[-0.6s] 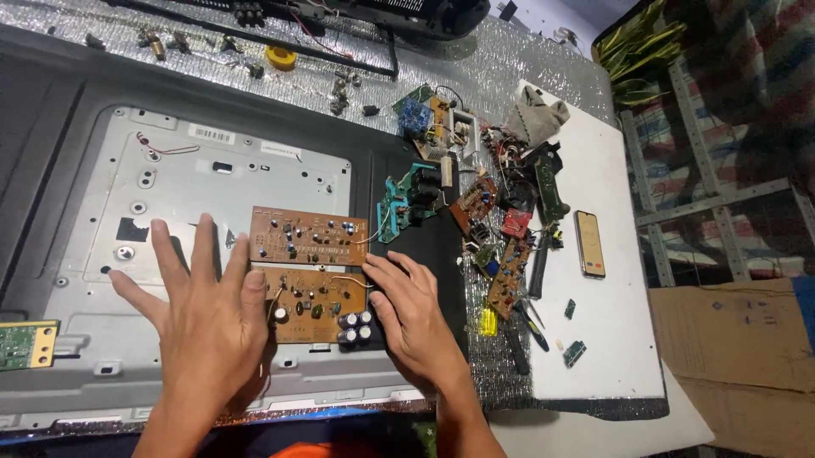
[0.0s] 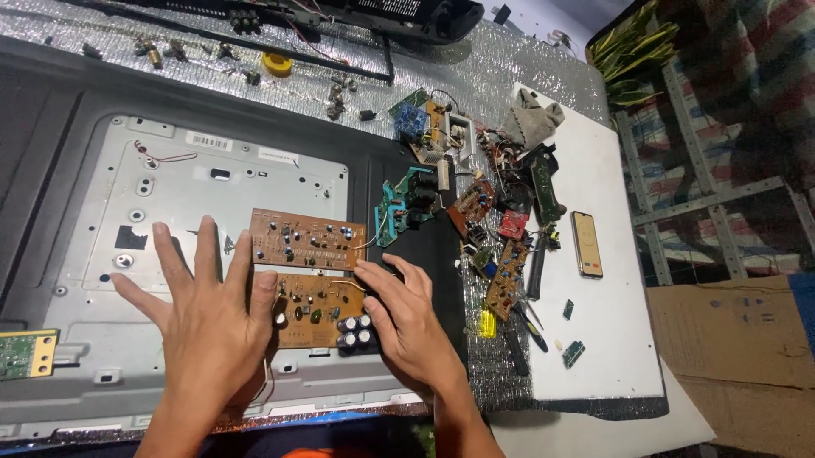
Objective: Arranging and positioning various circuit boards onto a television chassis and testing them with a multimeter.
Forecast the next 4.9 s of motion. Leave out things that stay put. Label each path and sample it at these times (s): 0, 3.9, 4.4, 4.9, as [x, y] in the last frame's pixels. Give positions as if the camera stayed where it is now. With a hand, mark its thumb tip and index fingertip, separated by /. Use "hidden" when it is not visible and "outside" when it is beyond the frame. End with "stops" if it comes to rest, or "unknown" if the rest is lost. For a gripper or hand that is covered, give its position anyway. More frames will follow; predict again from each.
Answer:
yellow-brown circuit board with large capacitors: [321, 312] [296, 312] stops
circuit board with U-shaped heatsink: [447, 136] [316, 163] [317, 170] [315, 171]
right hand: [368, 302]/[357, 269] [290, 169]/[322, 150] [341, 125]/[335, 115] [322, 160]/[315, 144]

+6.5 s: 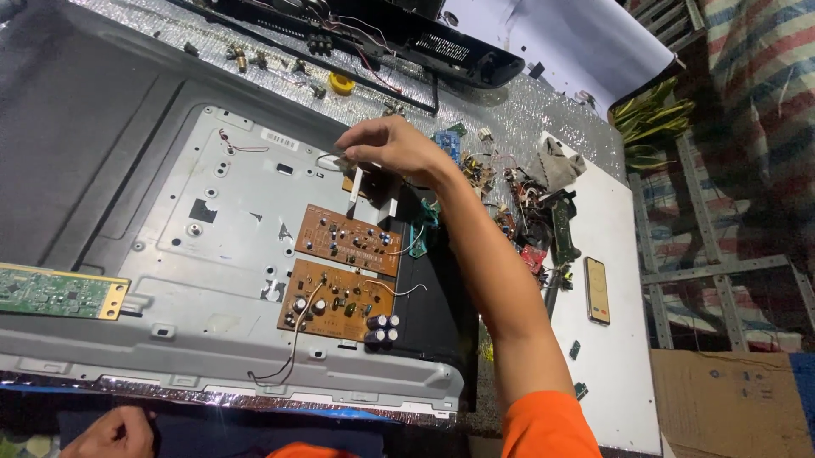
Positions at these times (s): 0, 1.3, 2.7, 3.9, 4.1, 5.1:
left hand: [125, 419]/[142, 425] [119, 417]/[133, 429] [121, 422]/[135, 437] [120, 422]/[132, 438] stops
right hand: [349, 156]/[340, 149] [449, 201]/[443, 196] [443, 205]/[436, 194] [455, 232]/[449, 196] [455, 230]/[449, 201] [398, 168]/[390, 138]

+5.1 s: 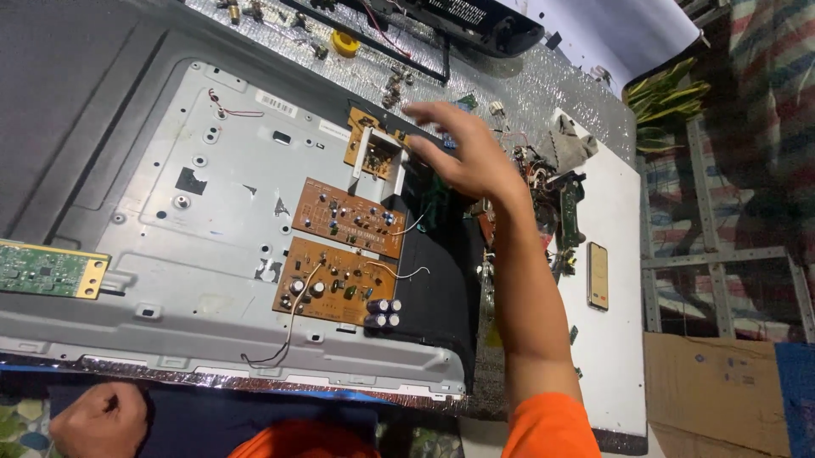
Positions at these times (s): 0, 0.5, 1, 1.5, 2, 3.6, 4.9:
circuit board with U-shaped heatsink: [376, 155] [378, 161] [385, 166] [393, 168] [394, 168] [403, 167] [403, 167]
short reddish-brown circuit board: [503, 227] [503, 227] [503, 227] [503, 227] [503, 227] [503, 227] [544, 197]
left hand: [110, 388]/[119, 406] [106, 388]/[119, 404] [106, 392]/[118, 405] [107, 388]/[122, 408] [106, 386]/[117, 407] [123, 408]/[135, 407] [114, 388]/[123, 405]
right hand: [410, 143]/[403, 108] [357, 137]/[352, 99] [363, 147]/[361, 119] [371, 152]/[370, 109] [368, 126]/[361, 116] [541, 222]/[548, 202] [545, 199]/[550, 185]

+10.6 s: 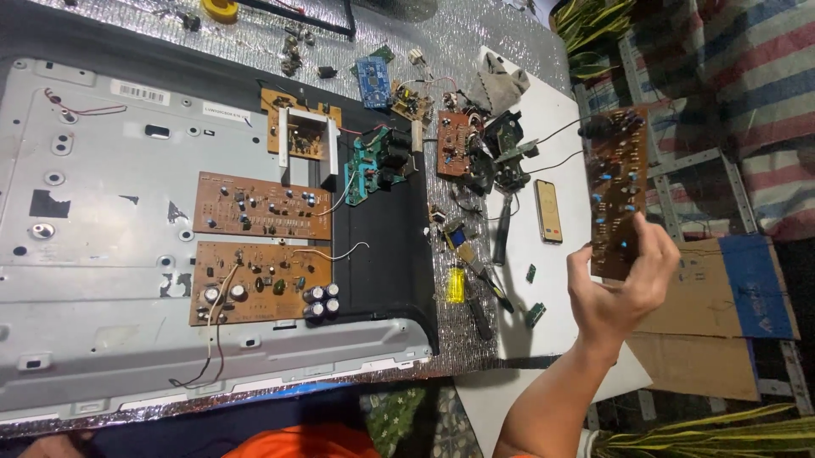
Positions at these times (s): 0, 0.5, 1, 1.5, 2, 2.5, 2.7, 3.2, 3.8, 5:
long brown circuit board: [618, 193] [696, 158] outside hidden hidden outside outside outside outside outside
small red circuit board: hidden [478, 158] [374, 81] [3, 95] [13, 239] outside outside outside outside outside
small circuit board with yellow transformer: hidden [548, 107] outside hidden hidden outside outside outside outside outside
black connector block: [512, 176] [552, 152] [522, 54] hidden hidden outside outside outside stops
right hand: [592, 249]/[640, 213] [653, 227]/[722, 189] [701, 164]/outside unknown

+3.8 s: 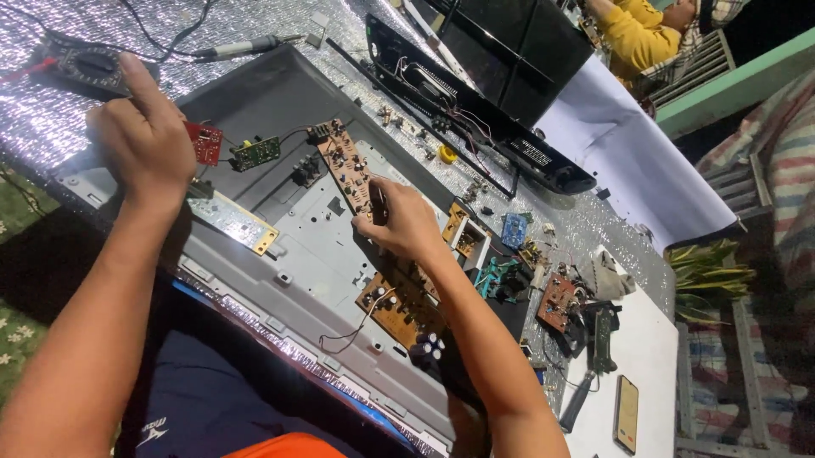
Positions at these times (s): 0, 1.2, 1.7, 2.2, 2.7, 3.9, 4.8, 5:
long brown circuit board: [353, 176] [344, 130] [329, 129] [328, 169] [325, 153] [321, 138] stops
small red circuit board: [201, 144] [168, 139] [188, 117] [189, 138] [192, 141] [206, 140] [198, 136] [194, 135]
small circuit board with yellow transformer: [256, 153] [224, 155] [209, 128] [213, 141] [214, 142] [216, 126] [212, 122] [197, 126]
black connector block: [306, 170] [306, 170] [306, 170] [306, 170] [306, 170] [280, 178] [331, 114] [322, 118]
left hand: [125, 65]/[187, 131] [71, 60]/[144, 123] [84, 26]/[147, 102] [92, 47]/[166, 124] [96, 58]/[168, 125] [125, 55]/[155, 134] [110, 49]/[145, 133] [99, 50]/[140, 133]
right hand: [360, 223]/[373, 185] [374, 180]/[380, 140] [357, 171]/[359, 137] [356, 213]/[360, 183] [357, 200]/[361, 175] [290, 192]/[294, 167] [346, 109]/[339, 93] [340, 106]/[335, 94]

